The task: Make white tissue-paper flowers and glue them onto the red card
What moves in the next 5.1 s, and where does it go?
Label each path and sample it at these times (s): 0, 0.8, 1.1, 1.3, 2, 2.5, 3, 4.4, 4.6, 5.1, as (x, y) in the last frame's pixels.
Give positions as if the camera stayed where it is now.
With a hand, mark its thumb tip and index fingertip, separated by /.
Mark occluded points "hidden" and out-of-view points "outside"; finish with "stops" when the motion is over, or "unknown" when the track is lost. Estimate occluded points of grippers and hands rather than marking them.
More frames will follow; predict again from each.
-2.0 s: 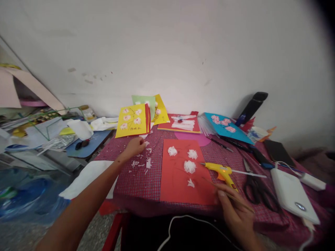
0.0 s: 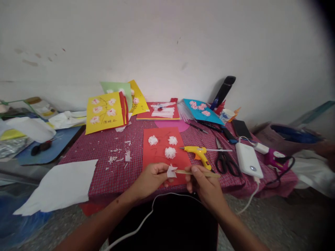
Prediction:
thin wooden stick: (197, 174) (187, 155) (184, 154) (183, 156) (180, 159) (180, 160) (182, 160) (192, 163) (193, 168) (197, 169)
left hand: (174, 175)/(176, 175) (179, 166)/(181, 169) (178, 165)/(178, 169) (176, 165)/(176, 170) (174, 166)/(173, 171) (172, 166)/(174, 169) (174, 167)/(175, 170) (166, 170)/(170, 170) (160, 171)/(165, 171) (121, 145)/(122, 149)
right hand: (193, 167)/(186, 171) (182, 158)/(183, 165) (181, 157)/(182, 164) (180, 159)/(181, 165) (178, 163)/(178, 169) (177, 165)/(177, 170) (178, 164)/(177, 170) (188, 165)/(186, 165) (187, 168)/(184, 168) (192, 169)/(189, 166)

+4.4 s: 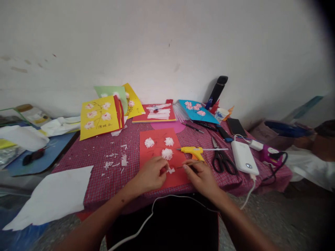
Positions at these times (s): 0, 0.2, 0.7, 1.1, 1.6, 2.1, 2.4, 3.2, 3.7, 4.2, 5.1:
thin wooden stick: (188, 164) (190, 169) (194, 170) (193, 171) (196, 168) (197, 169) (193, 174) (190, 177) (183, 187) (184, 187) (187, 181)
small white tissue piece: (116, 133) (116, 133) (116, 133) (116, 133) (118, 140) (129, 144) (135, 157) (135, 158) (154, 167) (160, 170) (171, 185)
left hand: (163, 172)/(167, 172) (158, 174)/(162, 174) (117, 150)/(118, 153) (115, 134)/(115, 136) (119, 140)/(117, 145) (127, 145)/(125, 149) (133, 155)/(132, 158) (134, 157)/(134, 161) (155, 166)/(154, 168) (160, 169)/(161, 171) (169, 184)/(172, 187)
right hand: (185, 166)/(182, 167) (184, 170)/(180, 170) (189, 171)/(186, 168) (188, 171)/(185, 169) (190, 169)/(188, 165) (191, 169)/(187, 165) (187, 174)/(183, 171) (181, 176)/(176, 174) (176, 186)/(167, 181) (176, 184)/(169, 183) (183, 180)/(179, 183)

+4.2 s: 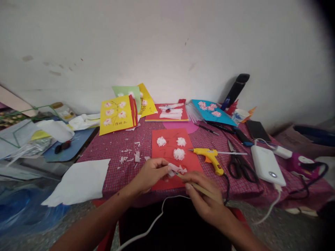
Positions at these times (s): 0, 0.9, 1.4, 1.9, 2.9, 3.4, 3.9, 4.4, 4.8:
thin wooden stick: (199, 188) (201, 182) (187, 150) (185, 151) (183, 151) (184, 150) (192, 150) (211, 176) (210, 176)
small white tissue piece: (173, 169) (184, 185) (183, 165) (182, 166) (183, 167) (183, 167) (183, 168) hidden hidden
left hand: (173, 168)/(173, 170) (182, 183)/(184, 186) (180, 162)/(182, 166) (178, 163)/(182, 167) (177, 165)/(182, 167) (179, 165)/(184, 167) (174, 162)/(179, 165) (151, 166)/(153, 168) (148, 158)/(144, 161)
right hand: (190, 184)/(183, 182) (197, 180)/(193, 183) (184, 153)/(186, 160) (183, 157)/(185, 162) (181, 157)/(182, 163) (182, 155)/(184, 162) (189, 153)/(189, 157) (205, 174)/(201, 171) (204, 174)/(200, 171)

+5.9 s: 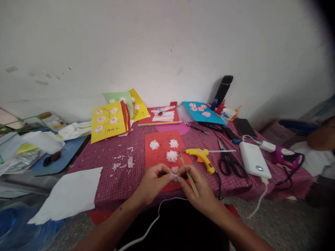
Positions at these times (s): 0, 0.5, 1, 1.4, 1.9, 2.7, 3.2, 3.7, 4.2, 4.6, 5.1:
thin wooden stick: (189, 176) (201, 190) (194, 181) (190, 160) (190, 153) (184, 154) (180, 155) (180, 157) (199, 170) stops
small white tissue piece: (174, 175) (174, 170) (174, 172) (178, 163) hidden hidden (176, 170) (177, 169) hidden hidden hidden
left hand: (174, 175)/(172, 177) (173, 169)/(171, 171) (174, 175)/(176, 173) (176, 164)/(176, 166) (179, 163)/(179, 167) (171, 163)/(175, 166) (171, 169)/(173, 168) (174, 169)/(174, 167) (148, 153)/(149, 155) (118, 141)/(120, 141) (123, 136)/(122, 131)
right hand: (180, 177)/(179, 175) (194, 188)/(184, 181) (191, 180)/(182, 179) (191, 161)/(185, 161) (189, 155)/(187, 161) (181, 157)/(181, 163) (175, 163)/(176, 167) (178, 159)/(179, 164) (193, 168)/(188, 163) stops

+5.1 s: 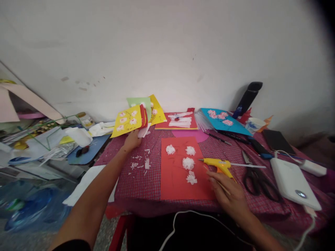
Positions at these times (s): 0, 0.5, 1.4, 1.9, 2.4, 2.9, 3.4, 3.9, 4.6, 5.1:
thin wooden stick: (220, 183) (220, 184) (216, 190) (215, 181) (224, 183) (224, 178) (214, 167) (213, 167) (204, 165) (208, 166)
small white tissue piece: (143, 132) (148, 128) (187, 168) (191, 176) (198, 186) (205, 183) (198, 176) (196, 176) stops
left hand: (141, 137)/(140, 133) (150, 133)/(149, 133) (187, 164)/(185, 167) (191, 178)/(192, 172) (198, 187)/(199, 182) (201, 184)/(204, 181) (194, 171)/(197, 172) (191, 169)/(196, 172) (188, 170)/(194, 172) (189, 177)/(198, 171)
right hand: (212, 181)/(207, 175) (212, 181)/(207, 175) (210, 191)/(202, 182) (215, 182)/(208, 183) (220, 181)/(215, 180) (222, 177)/(219, 183) (210, 167)/(208, 172) (208, 168)/(206, 173) (201, 168)/(201, 175) (203, 168)/(202, 171)

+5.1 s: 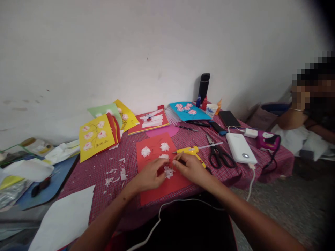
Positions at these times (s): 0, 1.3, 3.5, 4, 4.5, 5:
white tissue strip: hidden (146, 116) (146, 116) (145, 115) (139, 114) (132, 139)
left hand: (165, 174)/(171, 165) (169, 186)/(172, 171) (137, 121)/(139, 120) (140, 118)/(141, 119) (135, 111)/(136, 112) (126, 138)/(126, 136)
right hand: (174, 161)/(174, 164) (173, 153)/(177, 160) unknown

